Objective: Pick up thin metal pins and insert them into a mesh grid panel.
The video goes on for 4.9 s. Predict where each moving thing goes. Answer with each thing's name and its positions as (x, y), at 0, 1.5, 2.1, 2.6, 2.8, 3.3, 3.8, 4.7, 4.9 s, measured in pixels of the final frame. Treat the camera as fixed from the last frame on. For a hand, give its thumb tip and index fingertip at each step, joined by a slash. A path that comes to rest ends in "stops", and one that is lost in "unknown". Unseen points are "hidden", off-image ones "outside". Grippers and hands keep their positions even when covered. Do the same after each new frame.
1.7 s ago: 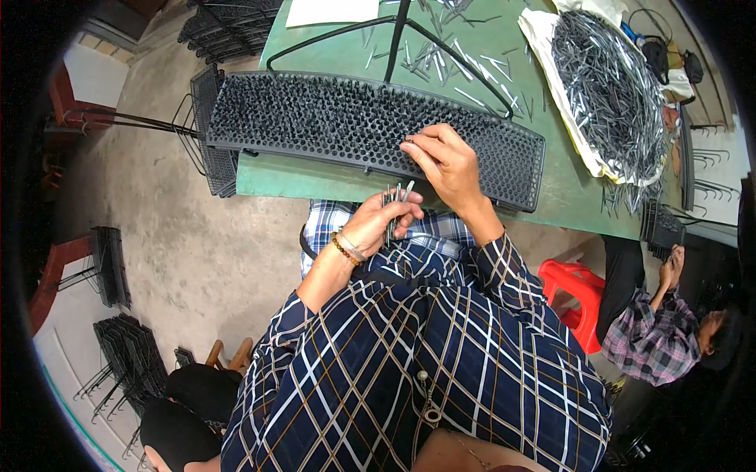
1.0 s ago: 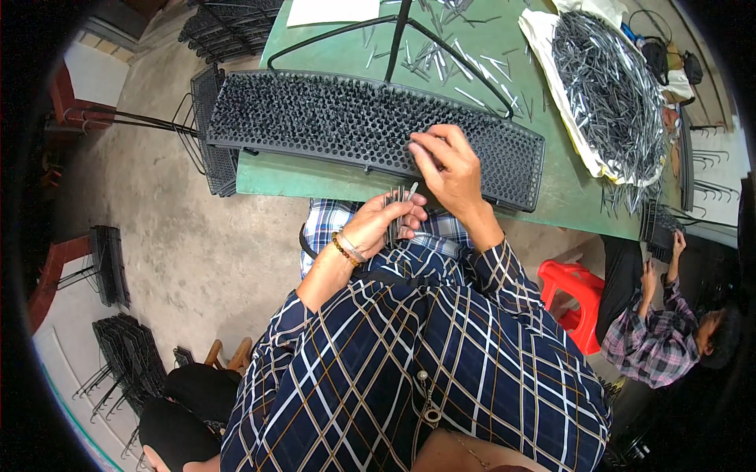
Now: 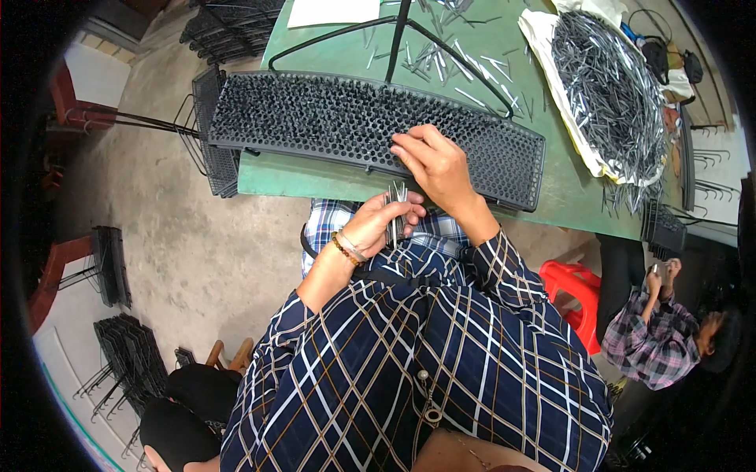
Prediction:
bunch of thin metal pins: (397, 210) (374, 212) (376, 213) stops
left hand: (409, 202)/(420, 200) (391, 195)/(403, 194) (392, 198)/(405, 196) (395, 197)/(402, 205) (395, 199)/(406, 200) (398, 202)/(410, 202) (396, 202)/(408, 202) stops
right hand: (399, 152)/(402, 139) (400, 141)/(403, 136) (390, 148)/(395, 143) (384, 160)/(385, 148) (386, 161)/(390, 148) (389, 160)/(393, 149) (395, 152)/(395, 142) (403, 150)/(401, 139) (403, 158)/(403, 149)

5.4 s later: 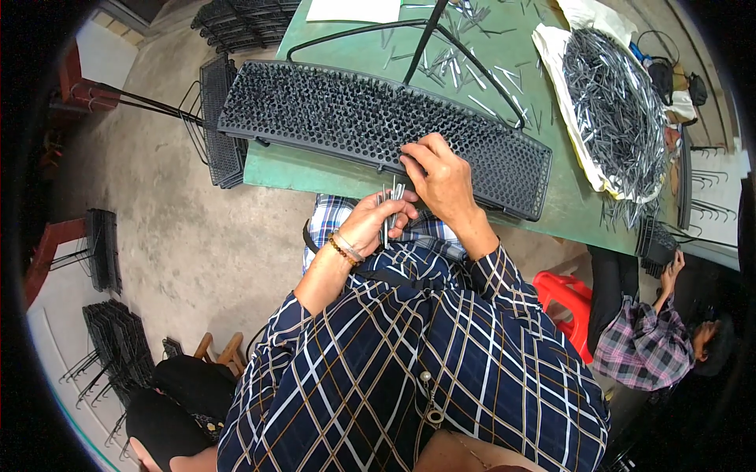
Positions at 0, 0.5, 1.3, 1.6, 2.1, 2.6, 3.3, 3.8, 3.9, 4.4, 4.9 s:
bunch of thin metal pins: (390, 210) (388, 210) (401, 212) (402, 209) (395, 218) (395, 237) (417, 206) (421, 204) stops
left hand: (404, 202)/(414, 199) (401, 201)/(413, 198) (412, 199)/(420, 208) (409, 199)/(413, 206) (403, 197)/(414, 205) (406, 242)/(411, 239) (431, 206)/(438, 212) (438, 194)/(446, 198) (436, 194)/(443, 198) (438, 195)/(447, 195) (444, 197)/(453, 196)
right hand: (409, 159)/(409, 151) (417, 148)/(418, 142) (420, 199)/(419, 194) (425, 195)/(424, 193) (418, 143)/(418, 137) (408, 153)/(411, 145) (438, 194)/(434, 191) (467, 134)/(468, 123) (460, 138)/(461, 127) (444, 187)/(443, 179) (458, 188)/(455, 184)

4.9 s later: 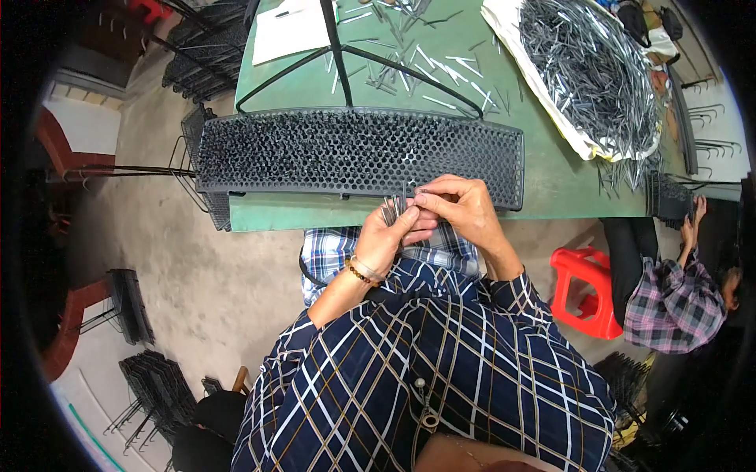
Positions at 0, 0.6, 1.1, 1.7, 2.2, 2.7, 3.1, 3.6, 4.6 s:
thin metal pin: hidden hidden hidden hidden hidden (416, 202) (416, 201) (418, 185) hidden
right hand: (423, 198)/(422, 193) (439, 139)/(439, 129) (427, 152)/(429, 140) (432, 157)/(430, 156) (413, 152)/(417, 145) (411, 156)/(416, 150) (413, 157)/(418, 148) (418, 179)/(414, 173) (407, 196)/(405, 193)

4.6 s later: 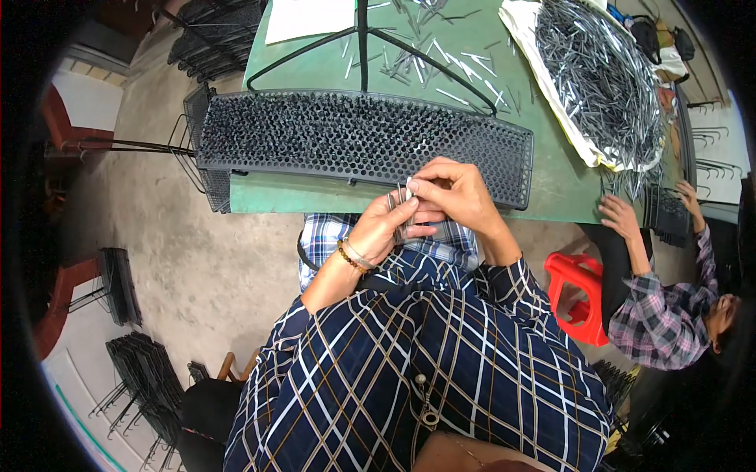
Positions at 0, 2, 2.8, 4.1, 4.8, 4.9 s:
bunch of thin metal pins: (400, 209) (392, 209) (396, 220) stops
left hand: (414, 196)/(430, 194) (406, 194)/(423, 198) (410, 217)/(423, 203) (402, 231)/(420, 210) (407, 223)/(418, 203) (407, 222)/(419, 204)
right hand: (417, 185)/(414, 183) (418, 188)/(419, 188) (413, 156)/(417, 150) (406, 156)/(402, 145) (395, 159)/(395, 148) (394, 162)/(393, 151)

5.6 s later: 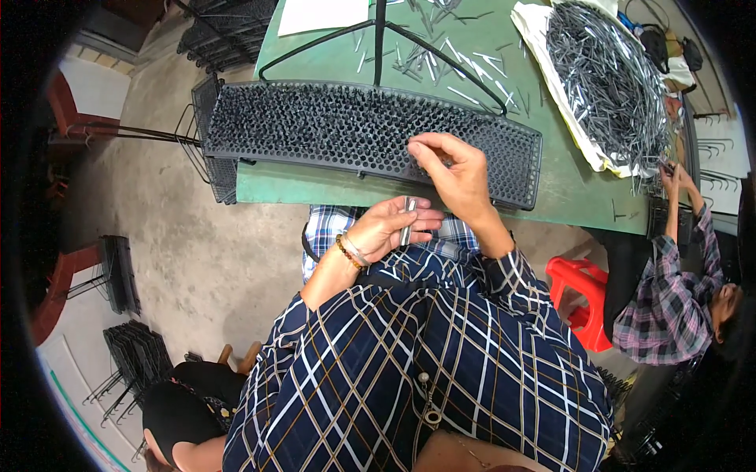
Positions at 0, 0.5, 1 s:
bunch of thin metal pins: (408, 221) (407, 221) (410, 204)
right hand: (415, 151)/(414, 144) (385, 166)/(387, 156) (417, 180)/(420, 173)

